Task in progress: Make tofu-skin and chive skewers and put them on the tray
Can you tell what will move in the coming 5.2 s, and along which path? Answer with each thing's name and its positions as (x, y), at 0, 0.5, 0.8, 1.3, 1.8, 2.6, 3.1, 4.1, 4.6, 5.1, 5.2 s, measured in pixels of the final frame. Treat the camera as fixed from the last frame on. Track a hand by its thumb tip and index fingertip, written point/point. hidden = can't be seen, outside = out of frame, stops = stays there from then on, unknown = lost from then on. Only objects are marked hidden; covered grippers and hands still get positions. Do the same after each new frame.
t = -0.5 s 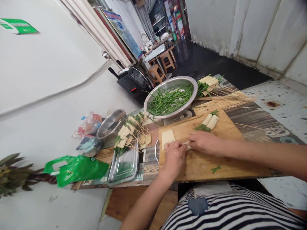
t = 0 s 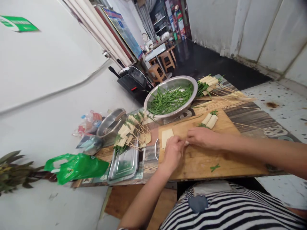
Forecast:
tofu-skin sheet: (185, 143) (189, 140) (189, 139) (189, 139) (189, 138) (189, 138) (189, 138) (187, 138) (211, 117) (208, 119) (208, 119)
bamboo skewer with tofu-chive rolls: (212, 121) (212, 121) (212, 121) (212, 122) (204, 161) (206, 158) (203, 156) (195, 143) (219, 121) stops
left hand: (186, 143)/(186, 144) (187, 144)/(188, 143) (188, 143)/(188, 143) (188, 142)/(187, 144) (189, 141)/(187, 144) (188, 141)/(187, 143) (188, 141)/(187, 144) (193, 150)/(188, 145) (222, 125)/(210, 120) (159, 158)/(163, 157) (154, 163)/(158, 160)

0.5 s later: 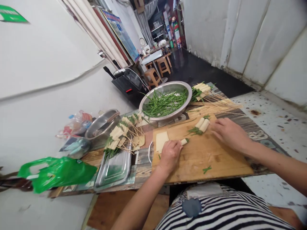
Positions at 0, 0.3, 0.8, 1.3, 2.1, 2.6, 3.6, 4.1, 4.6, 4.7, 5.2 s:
tofu-skin sheet: (183, 142) (183, 142) (183, 141) (183, 141) (182, 141) (183, 140) (181, 140) (203, 121) (201, 123) stops
bamboo skewer with tofu-chive rolls: (204, 125) (204, 125) (204, 125) (197, 162) (199, 160) (196, 158) (188, 146) (210, 125) stops
tofu-skin sheet: (162, 140) (162, 140) (162, 140) (162, 140) (162, 140) (162, 140) (162, 140) (162, 140) (162, 140) (163, 141) (166, 122)
left hand: (181, 146)/(182, 145) (182, 146)/(181, 146) (182, 144)/(180, 146) (182, 144)/(181, 147) (181, 144)/(181, 146) (182, 144)/(181, 147) (187, 152)/(182, 148) (213, 128)/(202, 124) (153, 160)/(157, 160) (147, 166)/(152, 163) (149, 163)/(153, 157)

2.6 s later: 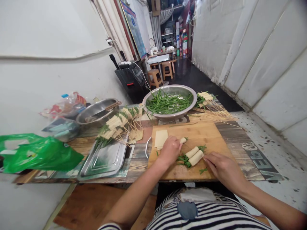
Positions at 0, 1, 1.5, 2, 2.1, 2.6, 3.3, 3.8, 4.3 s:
tofu-skin sheet: (182, 141) (181, 140) (204, 126) stops
bamboo skewer with tofu-chive rolls: (196, 158) (188, 146) (210, 130) stops
tofu-skin sheet: (161, 138) (161, 138) (161, 138) (161, 138) (162, 138) (170, 120) (183, 153) stops
left hand: (181, 144)/(180, 146) (185, 152)/(181, 147) (212, 134)/(202, 129) (154, 154)/(157, 154) (146, 159)/(151, 158) (149, 156)/(153, 151) (181, 167)/(181, 157) (173, 154)/(174, 150) (170, 154)/(172, 150)
right hand: (206, 158)/(205, 163) (194, 148)/(192, 153) (219, 131)/(218, 133) (164, 144)/(165, 147) (164, 143)/(166, 146) (169, 118)/(170, 121) (176, 101)/(176, 101) unknown

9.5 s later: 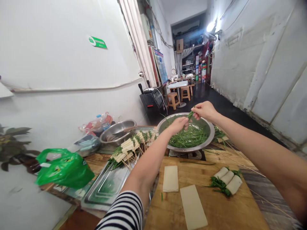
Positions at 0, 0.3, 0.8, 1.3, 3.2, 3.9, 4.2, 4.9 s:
tofu-skin sheet: (193, 206) (193, 206) (193, 206) (193, 206) (193, 206) (190, 201) stops
small bunch of chives: (189, 118) (185, 121) (184, 118) (190, 146) (195, 212) (195, 211) (194, 210) (193, 207)
left hand: (190, 118)/(192, 123) (186, 119)/(188, 122) (185, 114)/(188, 113) (195, 144)/(196, 150) (192, 214)/(195, 214) (191, 216)/(195, 213) outside/(196, 214) (191, 212)/(193, 214)
right hand: (188, 109)/(193, 113) (189, 108)/(192, 113) (187, 131)/(182, 127) (186, 151)/(182, 139) unknown

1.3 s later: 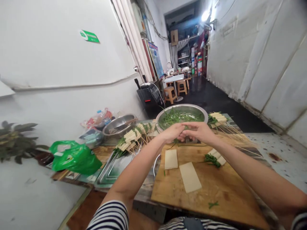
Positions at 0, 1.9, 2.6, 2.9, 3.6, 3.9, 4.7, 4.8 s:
tofu-skin sheet: (190, 177) (190, 177) (187, 171) stops
small bunch of chives: (186, 128) (191, 179) (192, 179) (191, 179) (190, 176) stops
left hand: (190, 126)/(191, 131) (189, 180)/(192, 181) (189, 182)/(192, 181) (194, 192)/(192, 181) (188, 180)/(190, 181) (185, 180)/(191, 176) stops

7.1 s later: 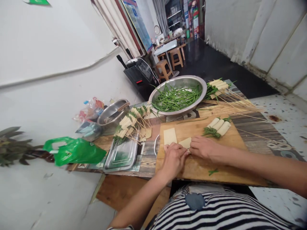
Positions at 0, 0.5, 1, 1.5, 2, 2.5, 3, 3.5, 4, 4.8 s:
tofu-skin sheet: (213, 123) (213, 123) (213, 123) (213, 123) (213, 123) (213, 123) (213, 123) (213, 123) (212, 134) (196, 146)
bamboo skewer with tofu-chive rolls: (223, 128) (223, 128) (223, 128) (223, 128) (223, 128) (223, 128) (223, 128) (223, 128) (224, 141) (205, 153)
left hand: (188, 151)/(187, 156) (188, 154)/(188, 154) (187, 150)/(184, 156) (188, 153)/(188, 151) (186, 148)/(186, 151) (184, 144)/(184, 148) (186, 144)/(185, 142) (185, 142)/(184, 144) stops
right hand: (190, 153)/(193, 154) (186, 146)/(195, 150) (190, 151)/(190, 150) (187, 151)/(194, 151) (189, 147)/(194, 149) (187, 143)/(191, 144) (186, 142)/(190, 141) (237, 136)/(234, 132) (254, 159)/(241, 149) (225, 161)/(217, 157)

